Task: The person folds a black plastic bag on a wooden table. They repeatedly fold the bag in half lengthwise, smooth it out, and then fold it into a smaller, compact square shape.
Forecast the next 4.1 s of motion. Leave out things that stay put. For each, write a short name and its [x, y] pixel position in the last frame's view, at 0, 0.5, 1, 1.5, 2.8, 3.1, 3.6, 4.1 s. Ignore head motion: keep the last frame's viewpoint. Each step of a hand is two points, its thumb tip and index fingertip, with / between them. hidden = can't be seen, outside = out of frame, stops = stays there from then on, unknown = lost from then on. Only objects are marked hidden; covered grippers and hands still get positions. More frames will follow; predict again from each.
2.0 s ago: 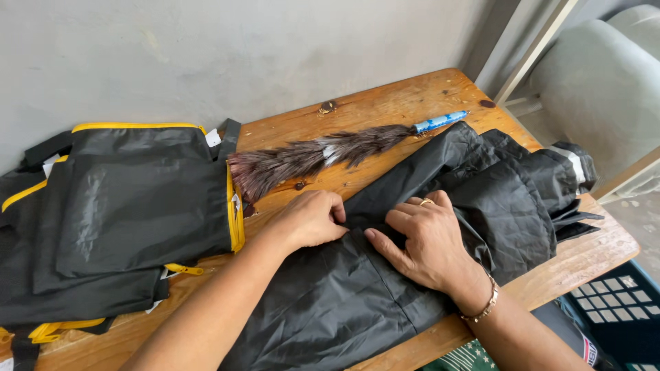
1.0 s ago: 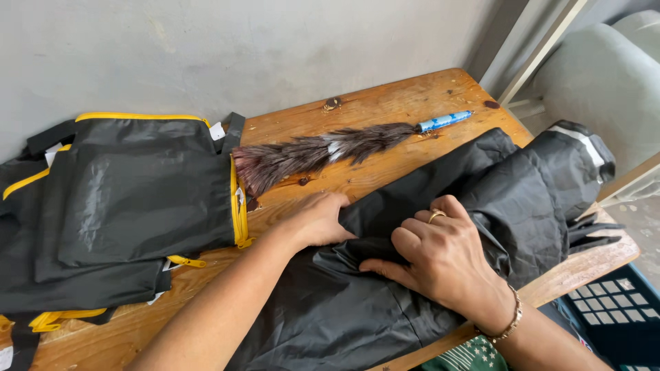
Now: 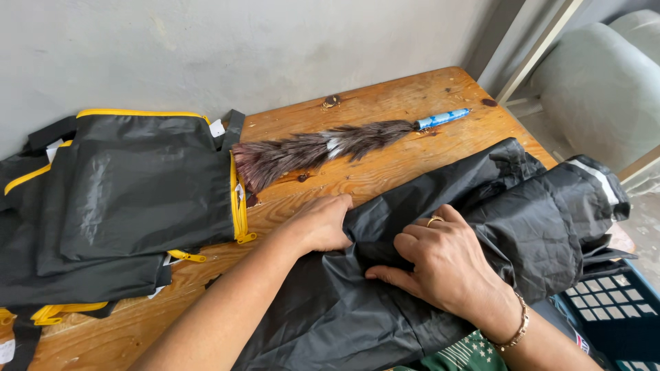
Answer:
black plastic bag with a silver stripe: [402, 268] [401, 263] [397, 253] [406, 270] [433, 282] [436, 282] [419, 279] [414, 285]
left hand: [347, 244]/[350, 211] [349, 236]/[342, 231] [365, 208]/[358, 217] [362, 225]/[370, 225] [400, 260]/[394, 273] [410, 230]/[409, 240] [364, 182]/[358, 233] [365, 283]/[307, 261]
right hand: [365, 272]/[417, 264] [355, 259]/[403, 248] [349, 233]/[392, 223] [363, 268]/[409, 252] [381, 299]/[417, 271] [379, 281]/[412, 261] [358, 242]/[384, 238] [354, 235]/[392, 231]

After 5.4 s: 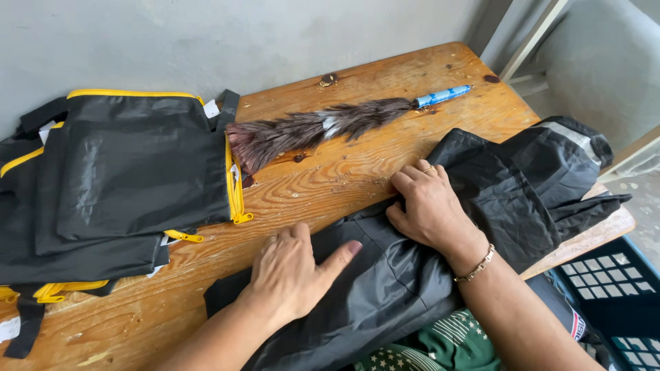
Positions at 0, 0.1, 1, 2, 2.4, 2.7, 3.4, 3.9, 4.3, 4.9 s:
black plastic bag with a silver stripe: [412, 258] [410, 258] [350, 251] [329, 264] [313, 277] [316, 271] [313, 274] [312, 276] [307, 284] [309, 284]
left hand: [355, 245]/[303, 246] [363, 251]/[306, 244] [360, 221]/[323, 210] [347, 285]/[297, 225] [338, 252]/[319, 222] [360, 259]/[324, 209] [359, 256]/[343, 217] [374, 291]/[373, 232] [367, 293]/[366, 270] [369, 297]/[367, 282]
right hand: [399, 209]/[397, 198] [392, 204]/[401, 202] [343, 182]/[353, 184] [344, 265]/[345, 211] [339, 260]/[336, 212] [392, 233]/[382, 183] [398, 220]/[396, 216] [398, 288]/[410, 278] [398, 221]/[356, 182] [401, 255]/[397, 232]

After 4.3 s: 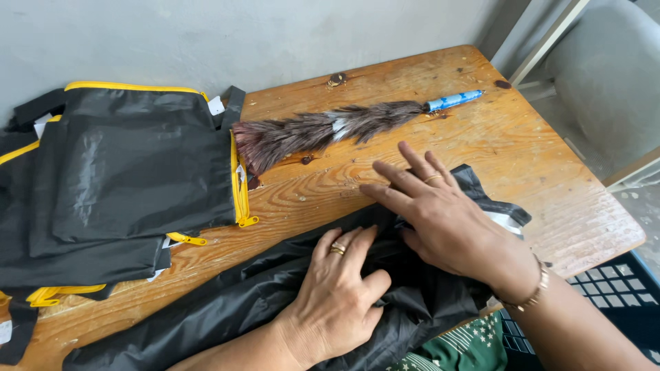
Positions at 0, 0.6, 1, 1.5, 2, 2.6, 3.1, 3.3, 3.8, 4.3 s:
black plastic bag with a silver stripe: [315, 294] [314, 292] [319, 294] [317, 290] [317, 293] [319, 298] [325, 314] [325, 318] [329, 320] [339, 311]
left hand: [376, 304]/[376, 281] [377, 308]/[376, 293] [381, 320]/[377, 282] [387, 294]/[383, 291] [395, 314]/[396, 284] [387, 323]/[368, 292] [394, 325]/[370, 279] [388, 305]/[352, 269] [353, 282]/[332, 286] [358, 269]/[350, 264]
right hand: [410, 230]/[368, 189] [409, 265]/[406, 240] [397, 235]/[387, 222] [398, 232]/[393, 218] [383, 257]/[377, 211] [385, 242]/[376, 238] [403, 288]/[409, 281] [402, 288]/[427, 280] [390, 270]/[424, 281] [445, 318]/[442, 293]

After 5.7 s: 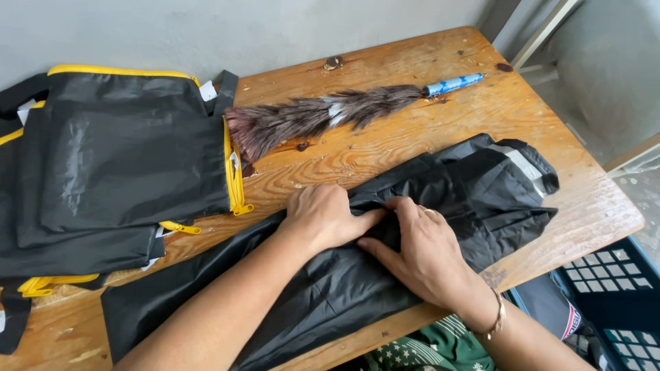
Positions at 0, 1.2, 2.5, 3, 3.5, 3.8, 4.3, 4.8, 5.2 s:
black plastic bag with a silver stripe: [345, 263] [347, 262] [358, 250] [369, 230] [372, 234] [378, 218] [370, 211] stops
left hand: [388, 213]/[339, 209] [344, 212]/[340, 224] [361, 226]/[324, 189] [338, 227]/[315, 188] [397, 232]/[365, 160] [383, 210]/[356, 155] [412, 243]/[362, 186] [422, 254]/[356, 180] [407, 255]/[356, 179]
right hand: [363, 244]/[388, 207] [409, 232]/[416, 231] [410, 216]/[422, 210] [332, 335]/[329, 249] [385, 249]/[397, 194] [382, 249]/[402, 190] [384, 244]/[402, 190] [415, 211]/[400, 189] [360, 230]/[357, 178]

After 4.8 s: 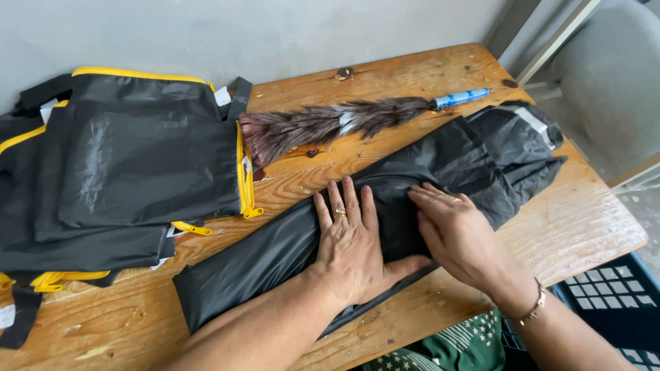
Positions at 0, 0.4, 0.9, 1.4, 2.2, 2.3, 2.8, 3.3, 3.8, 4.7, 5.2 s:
black plastic bag with a silver stripe: [376, 216] [376, 216] [375, 216] [375, 222] [381, 232] [382, 229] [381, 230] [385, 232] [378, 230] [387, 233] [387, 233]
left hand: [428, 260]/[364, 185] [412, 261]/[364, 184] [421, 268]/[362, 188] [419, 267]/[349, 186] [371, 302]/[312, 209] [372, 296]/[313, 209] [370, 297]/[311, 208] [343, 280]/[325, 212] [369, 297]/[314, 208] [342, 303]/[284, 229] [334, 308]/[310, 235]
right hand: [422, 217]/[408, 195] [368, 234]/[366, 183] [384, 209]/[394, 151] [366, 207]/[362, 169] [366, 206]/[382, 157] [327, 258]/[331, 189] [376, 226]/[382, 174] [307, 304]/[303, 232] [394, 199]/[413, 155] [348, 242]/[350, 192] [318, 307]/[314, 240]

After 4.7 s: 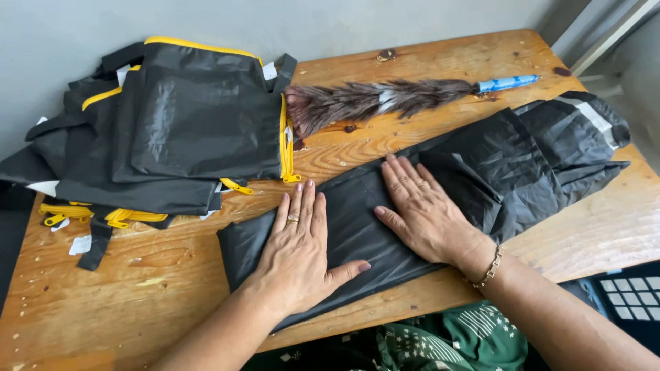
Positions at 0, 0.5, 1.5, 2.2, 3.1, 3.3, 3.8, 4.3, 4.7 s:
black plastic bag with a silver stripe: [418, 206] [418, 204] [414, 210] [411, 212] [418, 204] [420, 205] [428, 200] [432, 210] [434, 199]
left hand: [369, 265]/[320, 192] [360, 272]/[344, 202] [455, 150]/[443, 163] [453, 162]/[442, 129] [447, 159]/[464, 137] [446, 158]/[459, 148] [471, 159]/[478, 147] [520, 198]/[568, 150] [500, 129]/[542, 100]
right hand: [379, 213]/[384, 166] [347, 264]/[348, 203] [418, 200]/[420, 185] [436, 193]/[447, 208] [437, 218]/[423, 181] [436, 223]/[421, 183] [433, 219]/[422, 182] [432, 228]/[412, 191] [433, 223]/[416, 179]

